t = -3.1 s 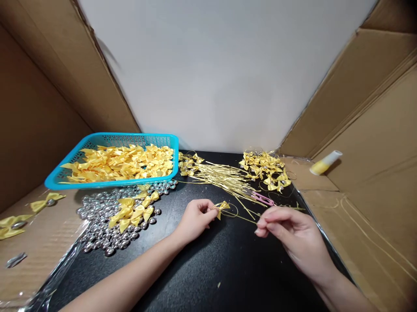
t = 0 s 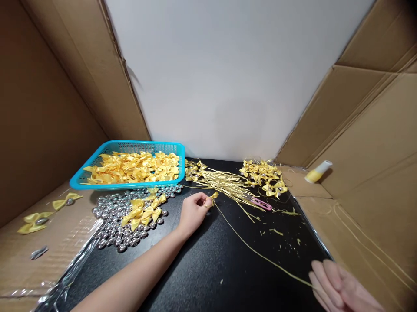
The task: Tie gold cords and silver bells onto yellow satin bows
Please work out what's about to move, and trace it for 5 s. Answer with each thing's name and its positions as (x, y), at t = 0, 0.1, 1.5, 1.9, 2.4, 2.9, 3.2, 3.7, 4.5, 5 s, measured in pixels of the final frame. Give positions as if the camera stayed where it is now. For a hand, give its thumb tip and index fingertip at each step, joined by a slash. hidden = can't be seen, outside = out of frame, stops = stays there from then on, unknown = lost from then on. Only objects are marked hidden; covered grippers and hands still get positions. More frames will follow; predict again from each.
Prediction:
yellow satin bow with silver bell: (214, 198) (214, 199) (223, 208) stops
thin gold cord: (255, 252) (252, 248) (248, 207) (228, 201) (234, 205) (227, 208) (224, 204) (222, 205) (226, 212) (228, 209)
left hand: (212, 200)/(209, 207) (214, 201)/(211, 208) (240, 218)/(241, 235) (226, 198)/(228, 204) (230, 204)/(228, 218) (228, 210)/(231, 227) (223, 207)/(225, 224) (219, 209)/(214, 222) (229, 207)/(229, 217) (218, 215)/(215, 225)

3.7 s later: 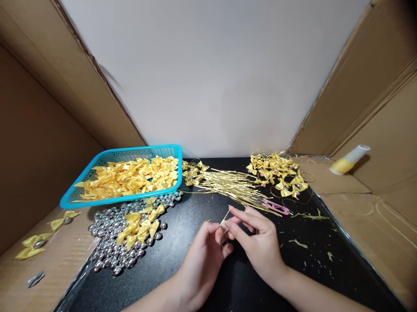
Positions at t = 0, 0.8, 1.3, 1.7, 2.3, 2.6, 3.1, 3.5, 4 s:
yellow satin bow with silver bell: (225, 225) (225, 225) (225, 225) (225, 225) (225, 225) (220, 227) (217, 237) (213, 237) (210, 235)
thin gold cord: (224, 218) (229, 228) (231, 225) (225, 217) (229, 211) (229, 213) (231, 217) (232, 220) (226, 217)
left hand: (221, 224)/(215, 242) (232, 222)/(233, 235) (219, 232)/(217, 245) (214, 238)/(219, 242) (206, 273)/(226, 239) (206, 282)/(224, 249) (208, 233)/(210, 241) (205, 229)/(204, 228) (202, 238)/(203, 242)
right hand: (231, 222)/(226, 208) (230, 229)/(233, 235) (237, 224)/(242, 227) (251, 211)/(261, 214) (257, 190)/(264, 192) (264, 184)/(270, 185) (262, 184)/(267, 187) stops

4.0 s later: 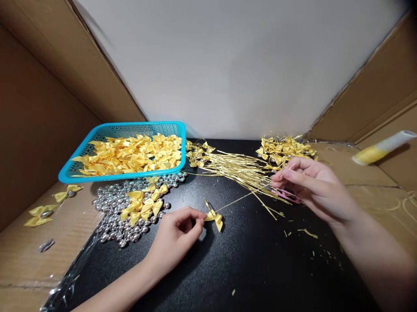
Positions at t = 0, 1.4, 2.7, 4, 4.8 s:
yellow satin bow with silver bell: (214, 218) (222, 219) (226, 218) (228, 216) (231, 215)
thin gold cord: (233, 202) (243, 205) (239, 193) (241, 193) (238, 189)
left hand: (205, 220)/(207, 224) (211, 219)/(209, 213) (211, 224)/(214, 212) (217, 204)/(213, 215) (223, 204)/(224, 210)
right hand: (281, 172)/(287, 175) (290, 170)/(295, 173) (271, 141)/(276, 143) (262, 153)/(269, 155) (272, 138)/(279, 142)

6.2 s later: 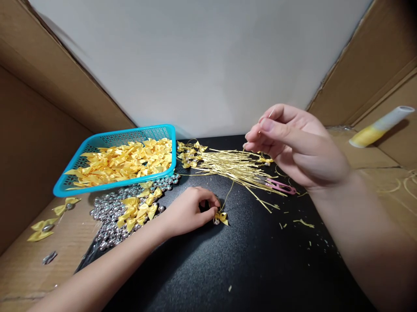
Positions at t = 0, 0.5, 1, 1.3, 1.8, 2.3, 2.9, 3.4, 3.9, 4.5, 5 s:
yellow satin bow with silver bell: (221, 218) (218, 218) (218, 218) (217, 217) (215, 217) (219, 218) (220, 229) (220, 235) (219, 228) (216, 234) (215, 235)
thin gold cord: (229, 191) (223, 191) (220, 199) (220, 192) (222, 193) (223, 194) (221, 213) (221, 213) (220, 212) (218, 216) (219, 217)
left hand: (217, 210)/(220, 211) (228, 176)/(235, 175) (211, 219)/(212, 212) (212, 216)/(215, 216) (214, 216)/(217, 220) (219, 216)/(220, 222) (219, 226)/(217, 232) (219, 230)/(217, 235) (217, 223)/(216, 228) (212, 227)/(213, 232) (211, 228)/(212, 235)
right hand: (255, 121)/(265, 127) (223, 151)/(227, 153) (230, 193)/(225, 189) (224, 208)/(221, 211) (222, 210)/(219, 217) (220, 208)/(220, 217) (223, 211)/(223, 217) (227, 203)/(226, 211) stops

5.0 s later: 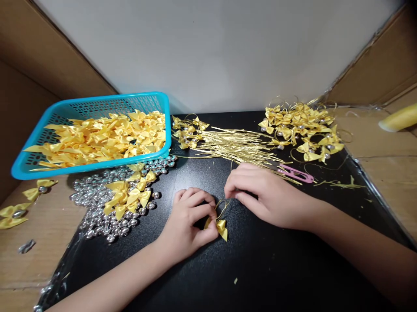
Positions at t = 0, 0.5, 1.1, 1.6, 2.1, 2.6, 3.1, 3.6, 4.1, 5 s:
yellow satin bow with silver bell: (220, 228) (219, 228) (212, 227) (215, 228) (219, 223) (214, 234) (221, 230) (227, 198) (210, 175) (230, 193)
thin gold cord: (223, 207) (229, 169) (216, 207) (215, 207) (217, 208) (233, 213) (230, 179) (231, 174) (217, 197) (239, 224)
left hand: (213, 218)/(215, 225) (213, 218)/(213, 224) (211, 224)/(214, 224) (212, 220)/(212, 226) (212, 219)/(212, 229) (205, 218)/(207, 215) (214, 229)/(219, 230) (228, 204)/(221, 215) (204, 182)/(208, 188) (229, 199)/(235, 212)
right hand: (236, 192)/(230, 202) (218, 217)/(224, 219) (220, 216)/(222, 222) (219, 214)/(220, 223) (222, 211)/(224, 222) (246, 218)/(238, 220) (223, 226)/(225, 227) (235, 200)/(238, 206) (228, 227)/(217, 210) (239, 200)/(236, 197)

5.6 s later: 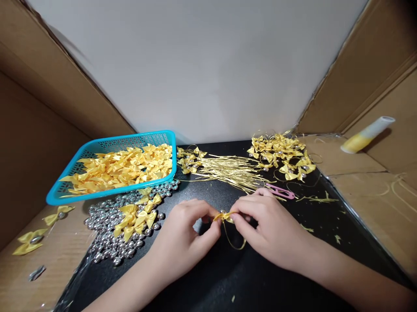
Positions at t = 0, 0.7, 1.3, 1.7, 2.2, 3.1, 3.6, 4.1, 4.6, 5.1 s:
yellow satin bow with silver bell: (224, 217) (221, 224) (223, 225) (223, 222) (224, 219) (222, 227) (220, 219) (185, 186) (205, 201) (216, 217)
thin gold cord: (233, 244) (229, 254) (229, 256) (228, 254) (229, 253) (237, 252) (235, 224) (241, 208) (241, 224) (250, 234)
pink thread snips: (280, 192) (280, 192) (280, 192) (280, 192) (280, 192) (280, 192) (280, 192) (280, 192) (273, 187) (264, 200)
left hand: (219, 220)/(220, 228) (221, 229)/(220, 237) (215, 230)/(214, 242) (217, 225)/(216, 239) (216, 227)/(214, 241) (225, 228)/(220, 233) (218, 226)/(224, 217) (185, 194)/(187, 192) (202, 210)/(207, 211) (215, 218)/(221, 214)
right hand: (233, 213)/(234, 227) (232, 221)/(238, 238) (232, 221)/(235, 238) (232, 218)/(231, 229) (235, 221)/(236, 224) (234, 228)/(229, 234) (254, 225)/(256, 230) (278, 206)/(288, 220) (272, 190)/(277, 191) (253, 202)/(260, 203)

